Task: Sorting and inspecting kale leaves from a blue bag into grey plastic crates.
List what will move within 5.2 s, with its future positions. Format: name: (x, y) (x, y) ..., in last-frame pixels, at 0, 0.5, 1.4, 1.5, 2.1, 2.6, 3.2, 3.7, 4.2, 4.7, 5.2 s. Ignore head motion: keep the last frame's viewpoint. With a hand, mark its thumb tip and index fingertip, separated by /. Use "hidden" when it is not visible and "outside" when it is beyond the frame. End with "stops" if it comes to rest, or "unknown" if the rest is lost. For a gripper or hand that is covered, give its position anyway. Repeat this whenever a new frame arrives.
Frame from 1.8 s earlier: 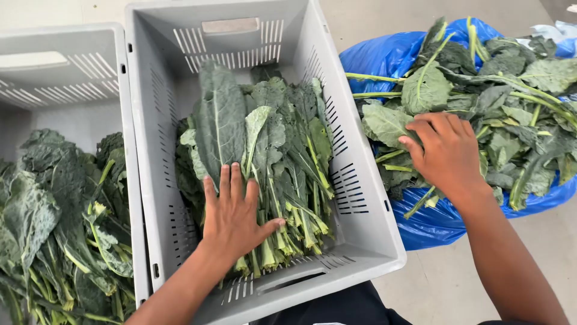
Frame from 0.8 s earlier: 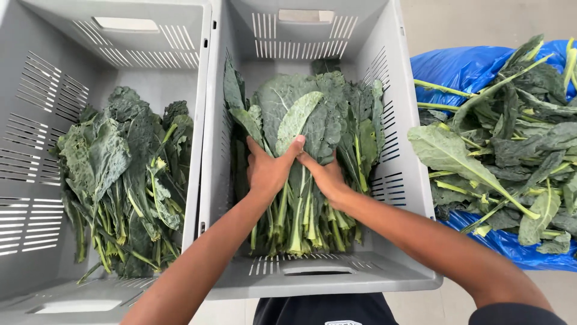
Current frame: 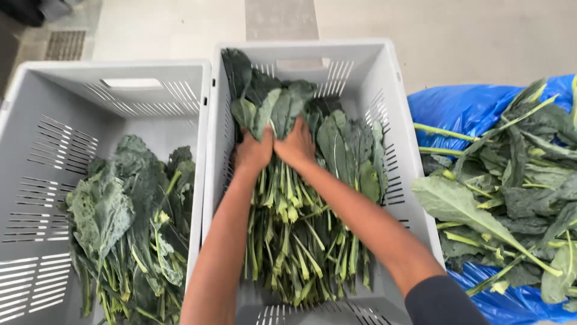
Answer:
bunch of kale leaves: (278, 144) (279, 137) (299, 140) (296, 137) (299, 132) (340, 111) (346, 126) (347, 128) (342, 137) (341, 123) (341, 123)
left hand: (270, 127)/(240, 126) (288, 117)/(261, 103) (314, 137)/(280, 107) (308, 140)/(269, 123) (310, 144)/(269, 115) (363, 124)/(336, 75) (353, 132)/(333, 99) (365, 125)/(353, 97) (364, 128)/(350, 110) (366, 137)/(349, 112) (346, 150)/(342, 119)
right hand: (265, 129)/(304, 107) (282, 124)/(300, 103) (341, 201)/(350, 181) (344, 191)/(354, 173) (315, 138)/(324, 137) (394, 111)/(394, 108) (429, 102)/(427, 101) (433, 102)/(424, 107) (439, 100)/(434, 106) (426, 101)/(428, 105) (367, 171)/(381, 135)

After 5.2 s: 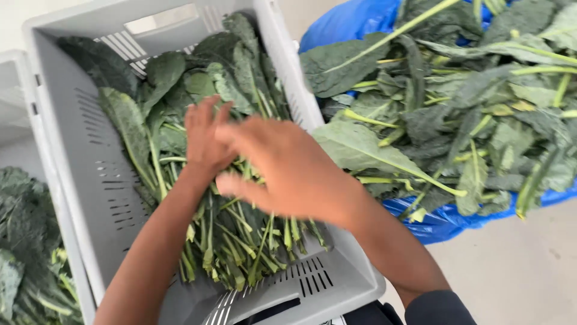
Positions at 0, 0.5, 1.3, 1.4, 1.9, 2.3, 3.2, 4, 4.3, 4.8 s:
smooth kale leaf with pale underside: (365, 152) (360, 148) (240, 172) (230, 170) (275, 213) stops
dark crinkled kale leaf: hidden hidden hidden hidden (440, 110) (440, 110) (427, 101) (208, 204) (219, 191) (167, 168)
left hand: (250, 138)/(232, 105) (204, 200)/(185, 182) (220, 205)/(222, 179) (222, 207)/(222, 190) (217, 197)/(184, 177) (271, 255)/(265, 210) (258, 233)/(250, 202) (219, 212)/(224, 208) (227, 210)/(224, 191) (125, 159)/(148, 166)
right hand: (223, 185)/(223, 138) (384, 175)/(383, 162) (242, 211)/(240, 199) (242, 210)/(243, 203) (297, 206)/(308, 166) (425, 170)/(445, 151) (445, 127)/(465, 103) (222, 241)/(222, 199) (234, 226)/(250, 208) (183, 169)/(200, 161)

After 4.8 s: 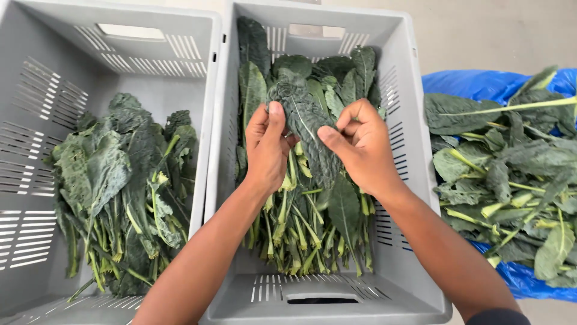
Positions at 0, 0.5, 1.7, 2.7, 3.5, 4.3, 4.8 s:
dark crinkled kale leaf: (307, 126) (311, 128) (303, 115) stops
long grey-green kale leaf: hidden hidden (560, 158) hidden (332, 118) (334, 133) (335, 126)
left hand: (279, 108)/(287, 120) (312, 136)/(299, 104) (292, 130)/(277, 125) (310, 154)/(302, 142) (327, 158)/(310, 148) (315, 145)/(309, 117) (310, 131)/(317, 137)
right hand: (324, 131)/(342, 129) (321, 127)/(316, 108) (527, 170)/(526, 137) unknown

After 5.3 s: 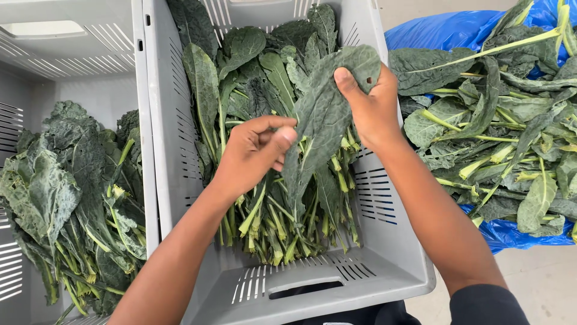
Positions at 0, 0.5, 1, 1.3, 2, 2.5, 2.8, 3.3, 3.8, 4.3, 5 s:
long grey-green kale leaf: (325, 113) (264, 125) stops
narrow dark kale leaf: hidden hidden (556, 128) (544, 128) (275, 149) (306, 145) (294, 146) (327, 143) (322, 140) (32, 134) hidden
left hand: (287, 136)/(293, 124) (261, 118)/(230, 88) (288, 153)/(280, 135) (291, 161)/(285, 141) (305, 158)/(309, 152) (298, 154)/(301, 159) (299, 171)/(300, 157) (309, 178)/(303, 173) (302, 150)/(298, 165) outside (103, 209)/(71, 197)
right hand: (339, 72)/(339, 69) (366, 62)/(397, 41) (569, 139)/outside (508, 146)/(522, 137) (321, 174)/(317, 158) (330, 158)/(325, 153) (322, 174)/(317, 144) (324, 159)/(320, 151) (327, 153)/(326, 157) (322, 162)/(324, 151) (344, 150)/(351, 146)

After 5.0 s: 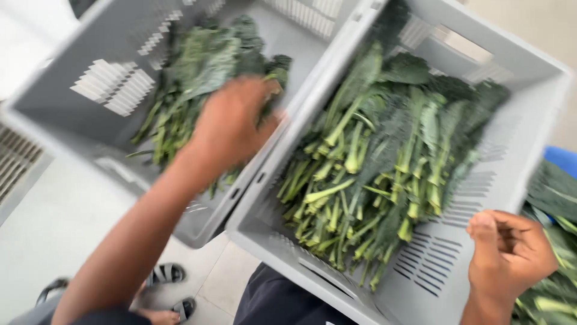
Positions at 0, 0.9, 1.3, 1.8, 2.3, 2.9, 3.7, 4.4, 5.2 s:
broad kale leaf with small holes: hidden outside outside (552, 216) (361, 203) (368, 220) (376, 200) (419, 168) (419, 168)
left hand: (280, 117)/(271, 93) (312, 194)/(318, 174) (310, 200)/(318, 176) (344, 221)/(355, 199) (362, 202)/(361, 195) (378, 210)/(369, 219) (374, 185)/(376, 200) (343, 212)/(343, 204) (336, 216)/(340, 210)
right hand: (479, 216)/(486, 218) outside outside outside (380, 225)/(387, 211) (377, 213)/(377, 209) (417, 193)/(408, 207) outside outside

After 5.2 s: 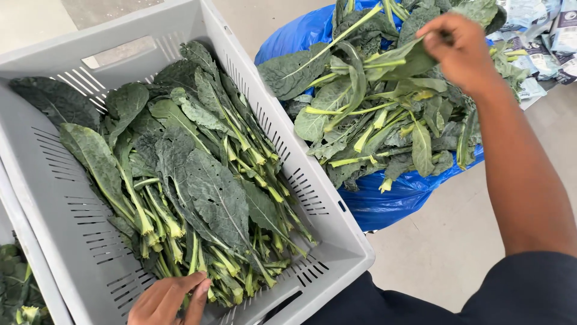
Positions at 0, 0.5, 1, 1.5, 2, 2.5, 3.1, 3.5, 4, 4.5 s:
light green yellow-edged kale leaf: (415, 59) (436, 93) (497, 194) (209, 255) (191, 226) (173, 222) (165, 217) (167, 213) (163, 214) (175, 217)
left hand: (204, 279)/(198, 274) (209, 278)/(203, 272) (219, 283)/(210, 261) (227, 293)/(215, 266) (204, 269)/(207, 267) (188, 261)/(192, 252) (168, 263)/(181, 262) (158, 257)/(175, 267) (178, 262)/(166, 255) (186, 266)/(189, 253)

